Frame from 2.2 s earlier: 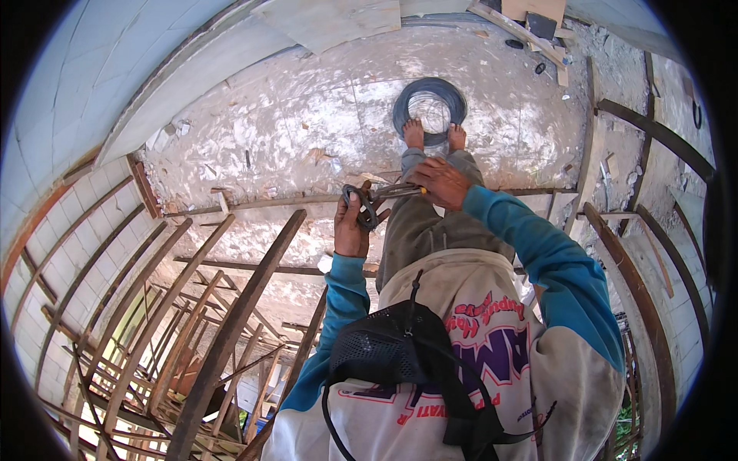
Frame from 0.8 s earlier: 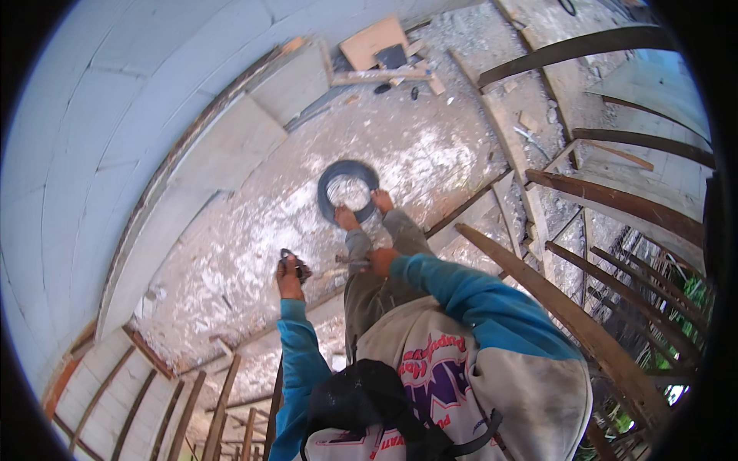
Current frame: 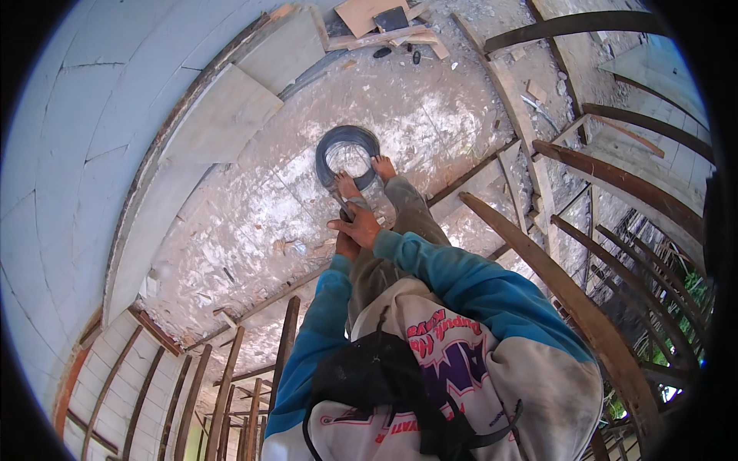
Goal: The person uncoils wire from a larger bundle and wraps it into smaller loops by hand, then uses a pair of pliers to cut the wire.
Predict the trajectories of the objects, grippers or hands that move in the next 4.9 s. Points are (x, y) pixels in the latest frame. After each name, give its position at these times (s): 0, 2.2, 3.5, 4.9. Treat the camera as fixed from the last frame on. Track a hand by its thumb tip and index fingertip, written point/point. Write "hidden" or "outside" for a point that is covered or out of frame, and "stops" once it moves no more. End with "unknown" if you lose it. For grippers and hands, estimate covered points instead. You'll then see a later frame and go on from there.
left hand: (359, 230)/(354, 212) (346, 262)/(360, 254) (289, 248)/(303, 245) (316, 232)/(316, 235)

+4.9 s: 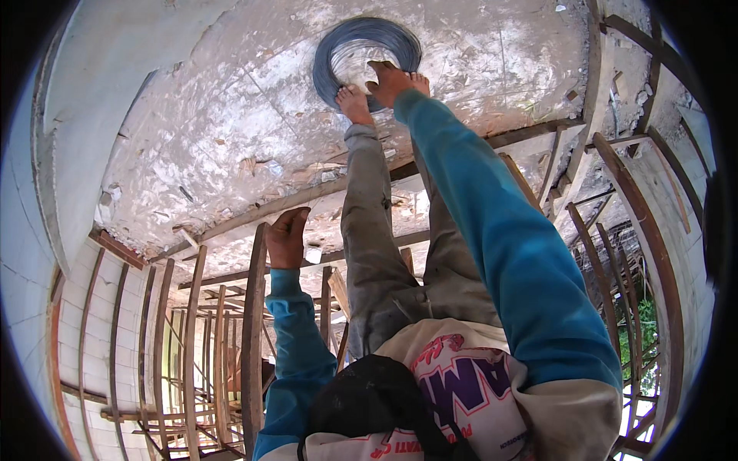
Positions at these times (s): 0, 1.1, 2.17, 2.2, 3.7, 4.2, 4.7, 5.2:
loose thin wire strands: hidden (259, 167) hidden hidden hidden (255, 95) (261, 72) (269, 47)
left hand: (305, 213)/(304, 210) (256, 169)/(254, 170) (314, 217)/(309, 220) (315, 216)/(311, 217) (273, 53)/(266, 51) (272, 36)/(280, 42) (271, 74)/(260, 55) (302, 67)/(317, 71)
right hand: (367, 85)/(372, 60) (416, 71)/(414, 67) (410, 146)/(414, 142) (410, 143)/(413, 139) (413, 111)/(407, 105) (347, 52)/(341, 25) (266, 31)/(279, 34) (184, 5)/outside

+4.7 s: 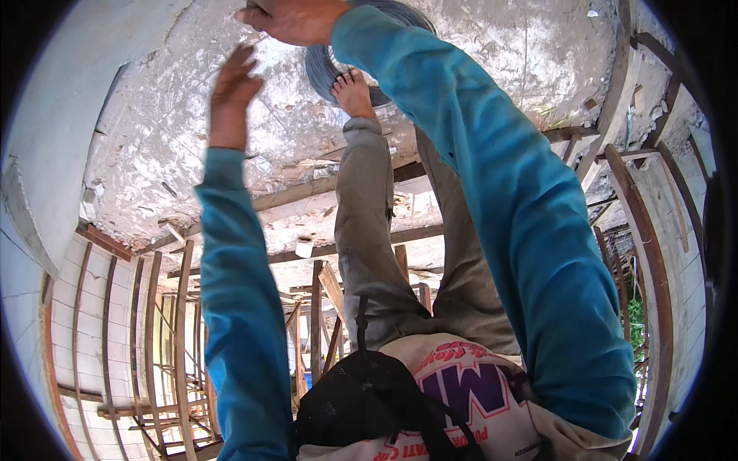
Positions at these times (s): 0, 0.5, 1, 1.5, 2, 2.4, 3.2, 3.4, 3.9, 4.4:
loose thin wire strands: (240, 65) (251, 31) (281, 124) (233, 128) (230, 90) (237, 127) (252, 129) (261, 139) (268, 134) (259, 101)
left hand: (257, 63)/(245, 39) (298, 55)/(317, 61) (299, 130)/(313, 136) (252, 129)/(272, 140) (246, 95)/(271, 98) (253, 129)/(273, 137) (268, 135)/(291, 136) (274, 143)/(298, 147) (285, 138)/(308, 143) (277, 105)/(303, 108)
right hand: (251, 8)/(270, 11) outside outside (408, 80)/(408, 64) (419, 127)/(420, 129) (440, 80)/(441, 77) (419, 87)/(408, 83) (425, 91)/(417, 88) (423, 100)/(416, 90) (437, 100)/(432, 90)

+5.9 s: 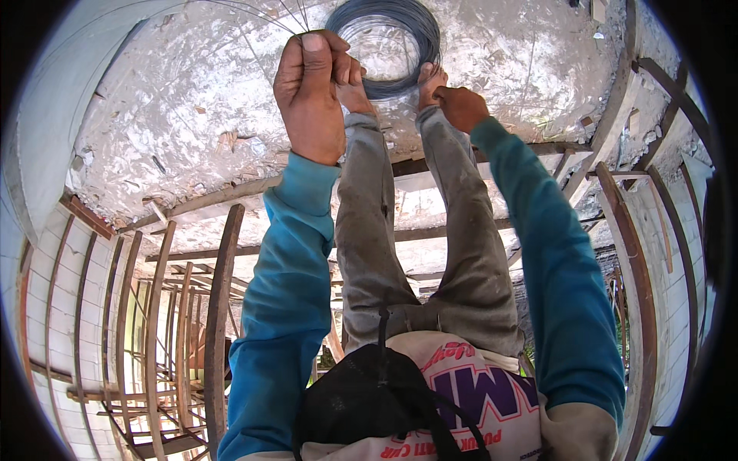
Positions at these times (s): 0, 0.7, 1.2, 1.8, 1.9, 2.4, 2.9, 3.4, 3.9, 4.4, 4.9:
loose thin wire strands: (294, 29) (193, 64) (185, 153) (168, 161) (169, 159) (188, 136) (193, 125) (219, 141) (246, 158) (231, 173) (214, 167)
left hand: (307, 38)/(339, 44) (194, 76)/(219, 69) (197, 162)/(223, 155) (180, 169)/(201, 160) (179, 169)/(200, 159) (200, 144)/(222, 133) (207, 134)/(234, 125) (235, 150)/(260, 145) (261, 168)/(289, 164) (241, 182)/(273, 180) (229, 177)/(260, 168)
right hand: (444, 100)/(438, 97) (478, 61)/(475, 63) (448, 100)/(445, 95) (366, 97)/(367, 91) (359, 92)/(361, 87) (427, 95)/(424, 94) (525, 154)/(519, 146) (428, 180)/(423, 172) (381, 67)/(384, 67) (380, 37)/(383, 38) (393, 64)/(397, 62)

